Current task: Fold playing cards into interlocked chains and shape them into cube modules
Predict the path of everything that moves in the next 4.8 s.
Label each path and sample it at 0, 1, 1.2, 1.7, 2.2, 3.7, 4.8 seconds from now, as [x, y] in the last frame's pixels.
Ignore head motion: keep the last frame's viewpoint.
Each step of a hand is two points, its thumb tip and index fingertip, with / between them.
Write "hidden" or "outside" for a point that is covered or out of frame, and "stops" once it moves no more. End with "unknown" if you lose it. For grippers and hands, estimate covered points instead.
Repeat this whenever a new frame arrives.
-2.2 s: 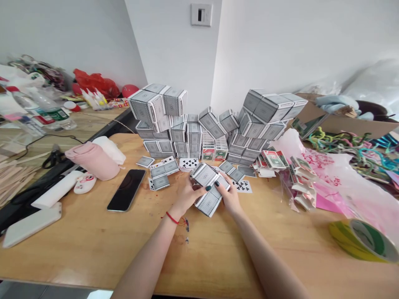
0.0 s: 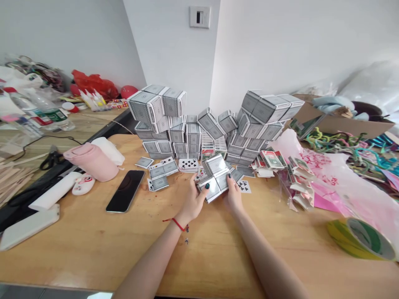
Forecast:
right hand: [228, 177]/[223, 172] [225, 177]/[217, 174] [224, 180]/[219, 173] [219, 187]/[220, 171] [214, 188]/[216, 181] [216, 190]/[215, 180] [219, 188]/[216, 178]

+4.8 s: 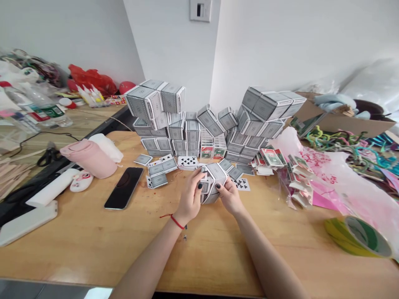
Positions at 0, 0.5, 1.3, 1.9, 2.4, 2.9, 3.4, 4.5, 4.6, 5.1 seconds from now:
L-shaped gray playing-card module: [212, 181] [211, 181] [212, 181] [213, 181] [212, 181] [215, 182] [213, 182] [210, 183] [208, 184] [201, 179]
left hand: [201, 187]/[204, 174] [201, 186]/[204, 174] [200, 186]/[204, 174] [204, 188]/[206, 175] [204, 189]/[207, 175] [208, 192]/[211, 181] [209, 190]/[205, 173] [208, 193]/[204, 174] [207, 195]/[205, 175] [192, 181]/[189, 167]

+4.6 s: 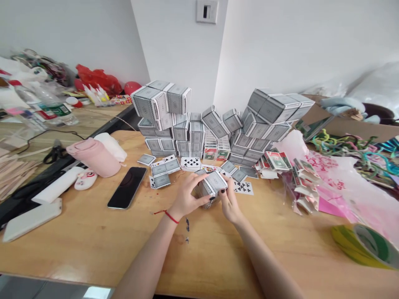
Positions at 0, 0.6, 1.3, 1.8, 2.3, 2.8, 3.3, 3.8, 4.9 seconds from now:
L-shaped gray playing-card module: [213, 186] [205, 181] [211, 180] [209, 180] [208, 180] [210, 180] [213, 182] [216, 184] [211, 185]
left hand: [211, 197]/[209, 177] [196, 182]/[194, 168] [202, 186]/[191, 164] [207, 196]/[195, 175] [206, 196]/[195, 175] [205, 196]/[204, 180] [206, 199]/[204, 183] [211, 201]/[206, 178] [209, 197]/[200, 177]
right hand: [223, 190]/[219, 176] [220, 193]/[220, 172] [224, 192]/[230, 171] [222, 188]/[229, 170] [219, 189]/[226, 171] [219, 187]/[226, 171] [224, 187]/[226, 170] [230, 189]/[231, 170] [219, 195]/[225, 171]

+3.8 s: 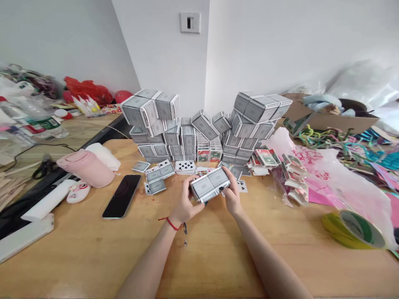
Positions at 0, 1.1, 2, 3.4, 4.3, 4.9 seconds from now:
L-shaped gray playing-card module: [209, 184] [205, 186] [204, 186] [209, 198] [204, 203] [207, 204]
left hand: [206, 202]/[199, 180] [204, 198]/[194, 179] [202, 197]/[193, 179] [193, 184]/[195, 181] [199, 189]/[202, 179] [197, 188]/[200, 187]
right hand: [223, 188]/[223, 170] [213, 195]/[217, 171] [217, 193]/[216, 173] [213, 184]/[209, 179] [202, 189]/[201, 180] [204, 189]/[197, 179]

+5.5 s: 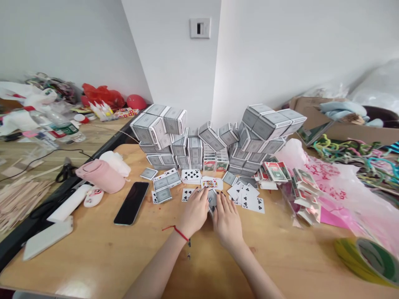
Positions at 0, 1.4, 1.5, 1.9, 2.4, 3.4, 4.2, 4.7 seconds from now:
L-shaped gray playing-card module: [212, 204] [217, 205] [217, 205] [217, 202] [213, 218] [209, 212] [214, 205] [213, 206]
left hand: [208, 200]/[212, 188] [212, 230]/[217, 225] [212, 231]/[216, 224] [209, 224]/[211, 213] [191, 196]/[195, 205] [201, 196]/[204, 203] [195, 180]/[206, 190] [195, 190]/[201, 188]
right hand: [217, 211]/[217, 196] [232, 220]/[229, 219] [233, 221]/[229, 220] [236, 217]/[237, 204] [236, 203]/[232, 197] [213, 208]/[213, 193] [227, 185]/[220, 186] [228, 187]/[224, 188]

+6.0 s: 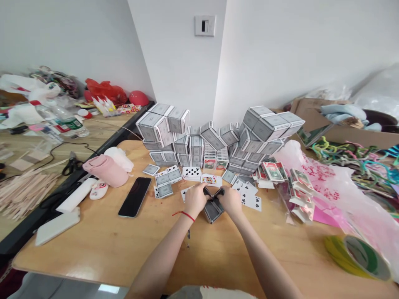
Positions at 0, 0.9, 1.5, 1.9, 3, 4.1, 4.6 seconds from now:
L-shaped gray playing-card module: [213, 207] [212, 198] [213, 202] [213, 203] [216, 205] [209, 209] [212, 200]
left hand: [209, 196]/[209, 185] [205, 209]/[202, 211] [205, 209]/[201, 212] [213, 218]/[211, 208] [220, 195]/[217, 194] [179, 190]/[177, 184] [172, 193]/[172, 192]
right hand: [221, 194]/[220, 189] [214, 215]/[207, 216] [220, 220]/[214, 203] [224, 208]/[223, 214] [229, 206]/[233, 196] [220, 193]/[217, 184] [227, 192]/[224, 186]

